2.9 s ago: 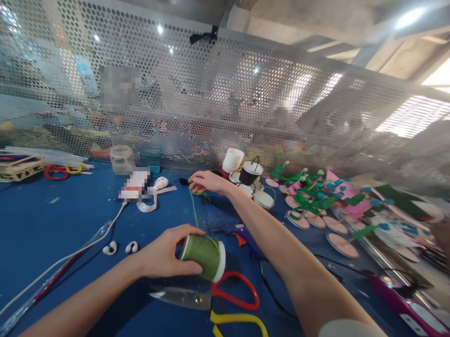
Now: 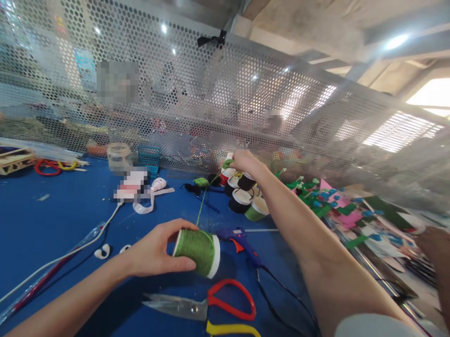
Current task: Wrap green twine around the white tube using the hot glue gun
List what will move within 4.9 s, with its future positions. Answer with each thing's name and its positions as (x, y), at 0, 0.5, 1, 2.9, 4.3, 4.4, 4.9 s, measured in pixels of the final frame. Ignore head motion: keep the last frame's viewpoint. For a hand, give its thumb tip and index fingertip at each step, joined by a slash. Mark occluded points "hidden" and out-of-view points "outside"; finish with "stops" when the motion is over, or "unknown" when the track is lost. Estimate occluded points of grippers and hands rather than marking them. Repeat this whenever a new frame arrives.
white tube wrapped in green twine: (197, 252) (196, 253) (198, 253) (198, 256) (194, 233) (192, 231) (185, 221)
blue hot glue gun: (239, 239) (239, 239) (239, 239) (239, 239) (250, 217) (254, 219) (253, 233)
loose green twine bundle: (228, 163) (223, 144) (184, 173) (181, 172) (186, 175) stops
left hand: (196, 266)/(199, 235) (195, 266)/(199, 235) (195, 269)/(198, 238) (195, 270)/(199, 238) (190, 244)/(198, 218) (189, 242)/(197, 216) (184, 231)/(189, 208)
right hand: (232, 167)/(233, 166) (227, 149)/(227, 149) (197, 175)/(197, 170) (184, 172)/(184, 171) (245, 237)/(246, 232) (245, 236)/(247, 239) (244, 244)/(239, 245)

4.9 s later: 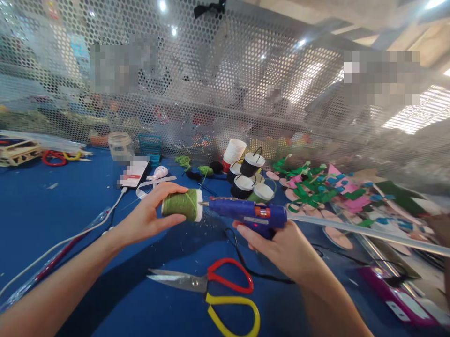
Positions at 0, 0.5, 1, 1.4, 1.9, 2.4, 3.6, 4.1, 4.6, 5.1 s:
blue hot glue gun: (250, 214) (246, 220) (244, 220) (245, 217) (245, 218) (247, 210) (245, 219) (244, 220) (251, 211) (246, 206)
left hand: (183, 214)/(187, 192) (184, 213)/(186, 192) (184, 213)/(187, 194) (183, 215)/(189, 196) (181, 214)/(189, 198) (181, 218)/(192, 206) (182, 216)/(188, 196) (181, 214)/(186, 194) (181, 217)/(190, 203) (182, 220)/(193, 208)
right hand: (240, 224)/(236, 226) (239, 226)/(234, 230) (240, 227)/(236, 230) (241, 224)/(237, 227) (242, 225)/(239, 232) (240, 219)/(236, 220) (242, 226)/(235, 230) (239, 228)/(236, 234) (242, 220)/(238, 228) (239, 215)/(245, 229)

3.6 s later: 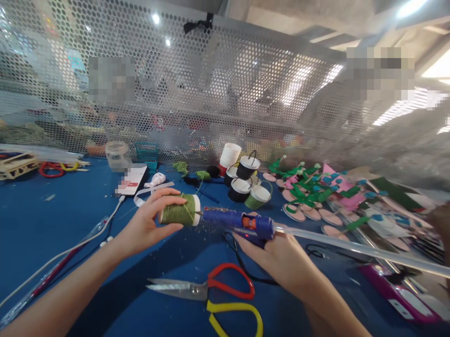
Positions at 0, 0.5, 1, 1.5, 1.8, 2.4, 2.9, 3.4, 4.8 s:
white tube wrapped in green twine: (181, 210) (179, 208) (182, 212) (186, 215) (182, 211) (178, 209) (182, 212) (187, 216) (197, 234)
blue hot glue gun: (242, 223) (241, 224) (248, 215) (242, 210) (245, 215) (240, 223) (246, 214) (240, 207) hidden
left hand: (180, 222)/(185, 202) (179, 221)/(183, 200) (180, 224)/(187, 210) (180, 227)/(191, 215) (180, 223)/(186, 205) (181, 219)/(182, 198) (180, 226)/(187, 207) (182, 229)/(191, 215) (192, 246)/(204, 229)
right hand: (239, 230)/(233, 234) (237, 233)/(235, 239) (240, 224)/(237, 232) (236, 220)/(243, 233) (237, 225)/(241, 235) (236, 233)/(235, 236) (239, 225)/(239, 237) (235, 220)/(240, 231) (211, 204)/(194, 209)

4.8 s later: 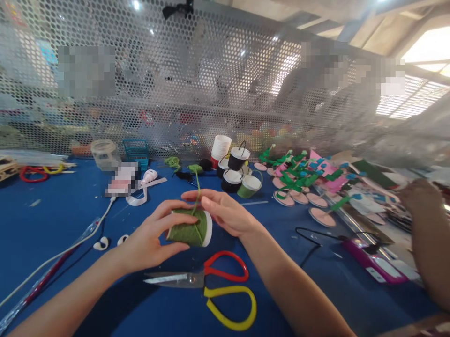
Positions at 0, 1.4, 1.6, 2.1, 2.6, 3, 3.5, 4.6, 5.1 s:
white tube wrapped in green twine: (190, 227) (191, 231) (192, 230) (194, 227) (200, 225) (189, 222) (190, 225) (193, 227) (197, 235)
left hand: (186, 240)/(196, 222) (189, 249)/(192, 216) (189, 247)/(193, 216) (187, 241)/(196, 223) (192, 241)/(188, 204) (193, 225)/(189, 211) (193, 236)/(190, 212) (194, 239)/(192, 212) (197, 248)/(194, 216)
right hand: (201, 197)/(185, 203) (201, 193)/(207, 198) (199, 194)/(206, 201) (198, 194)/(208, 202) (199, 192)/(206, 199) (193, 198)/(201, 204) (194, 201)/(205, 207) (211, 184)/(208, 193) (202, 193)/(189, 210)

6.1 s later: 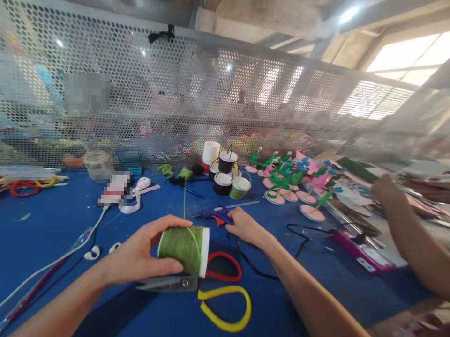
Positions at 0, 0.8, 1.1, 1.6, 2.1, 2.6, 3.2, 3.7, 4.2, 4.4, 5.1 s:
white tube wrapped in green twine: (184, 250) (172, 241) (172, 222) (171, 221) (172, 221) (174, 223) (173, 222) (172, 219) (171, 219) (173, 220) (176, 225)
blue hot glue gun: (219, 215) (237, 197) (229, 218) (231, 225) (232, 223) (232, 221) (232, 223) (229, 228) (228, 228) (231, 225) (227, 216)
left hand: (183, 266)/(190, 228) (170, 253)/(180, 223) (173, 233)/(174, 208) (174, 229)/(174, 207) (174, 232)/(176, 207) (171, 233)/(179, 212) (171, 231)/(177, 210) (173, 230)/(174, 206) (172, 229)/(173, 205) (172, 231)/(175, 208) (172, 236)/(181, 215)
right hand: (228, 226)/(226, 226) (231, 210)/(229, 214) (220, 231)/(220, 234) (222, 238)/(216, 237) (222, 231)/(220, 233) (224, 227)/(223, 229) (224, 229)/(220, 232) (222, 234)/(220, 237) (221, 235)/(220, 238) (224, 232)/(219, 234) (223, 227)/(221, 228)

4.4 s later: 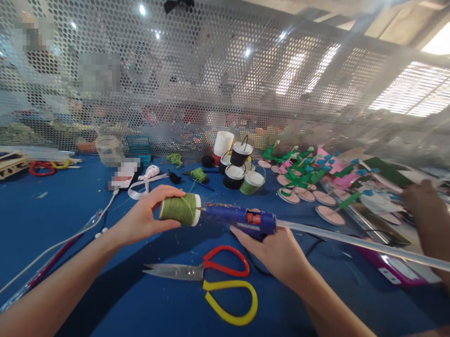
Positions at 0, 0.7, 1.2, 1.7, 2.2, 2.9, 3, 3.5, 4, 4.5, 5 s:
white tube wrapped in green twine: (181, 209) (184, 214) (172, 195) (188, 220) (192, 229) (189, 226) (190, 227) (192, 232) (193, 228) (194, 223) (195, 221)
blue hot glue gun: (244, 219) (241, 209) (234, 200) (238, 221) (238, 221) (238, 221) (238, 221) (238, 221) (238, 221) (238, 221) hidden
left hand: (180, 219)/(184, 196) (179, 224)/(189, 204) (176, 204)/(172, 183) (181, 230)/(194, 209) (181, 241)/(201, 222) (189, 232)/(190, 209) (189, 233)/(190, 210) (191, 245)/(193, 215) (189, 247)/(195, 212) (190, 243)/(197, 209) (193, 241)/(196, 206)
right hand: (234, 225)/(229, 226) (234, 219)/(231, 221) (231, 207)/(237, 215) (216, 192)/(208, 207) (196, 199)/(184, 202) (218, 177)/(222, 183) (218, 175)/(222, 182) (211, 180)/(217, 186) (202, 189)/(212, 196) (199, 194)/(209, 200) (195, 198)/(207, 203)

